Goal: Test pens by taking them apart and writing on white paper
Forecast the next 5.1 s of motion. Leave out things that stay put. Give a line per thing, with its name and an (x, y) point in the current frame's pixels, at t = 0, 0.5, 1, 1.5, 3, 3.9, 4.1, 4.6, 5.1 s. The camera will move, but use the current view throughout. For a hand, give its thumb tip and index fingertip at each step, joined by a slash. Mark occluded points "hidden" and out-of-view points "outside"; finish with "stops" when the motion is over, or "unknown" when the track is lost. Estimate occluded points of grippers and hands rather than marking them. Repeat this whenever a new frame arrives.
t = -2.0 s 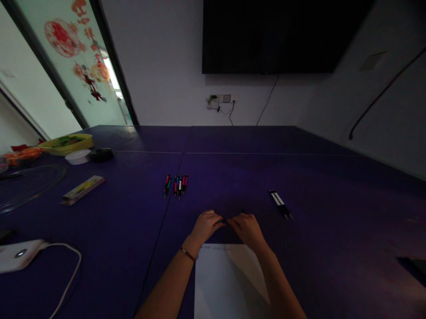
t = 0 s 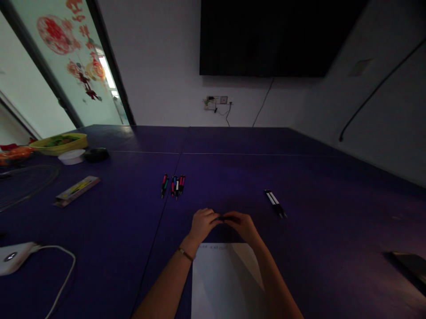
green and black pen: (218, 218) (218, 216) (214, 211) (217, 213) (220, 217) (221, 218) (222, 217) (218, 206) (216, 207)
left hand: (222, 223)/(220, 219) (220, 221)/(219, 218) (216, 214)/(216, 209) (219, 217)/(219, 212) (223, 221)/(223, 218) (222, 221)/(222, 220) (223, 223)/(222, 220) (209, 205)/(208, 202) (210, 206)/(212, 206)
right hand: (226, 220)/(222, 218) (228, 214)/(225, 213) (239, 222)/(237, 220) (234, 210)/(236, 211) (228, 218)/(229, 223) (227, 217)/(227, 222) (228, 216)/(229, 221) (232, 213)/(232, 209) (230, 213)/(231, 208)

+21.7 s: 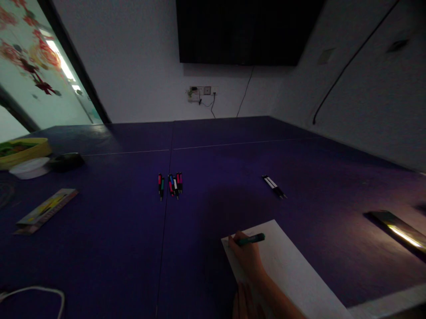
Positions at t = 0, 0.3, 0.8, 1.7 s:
left hand: (263, 311)/(263, 290) (250, 252)/(251, 241) (252, 255)/(253, 242) (254, 256)/(255, 243)

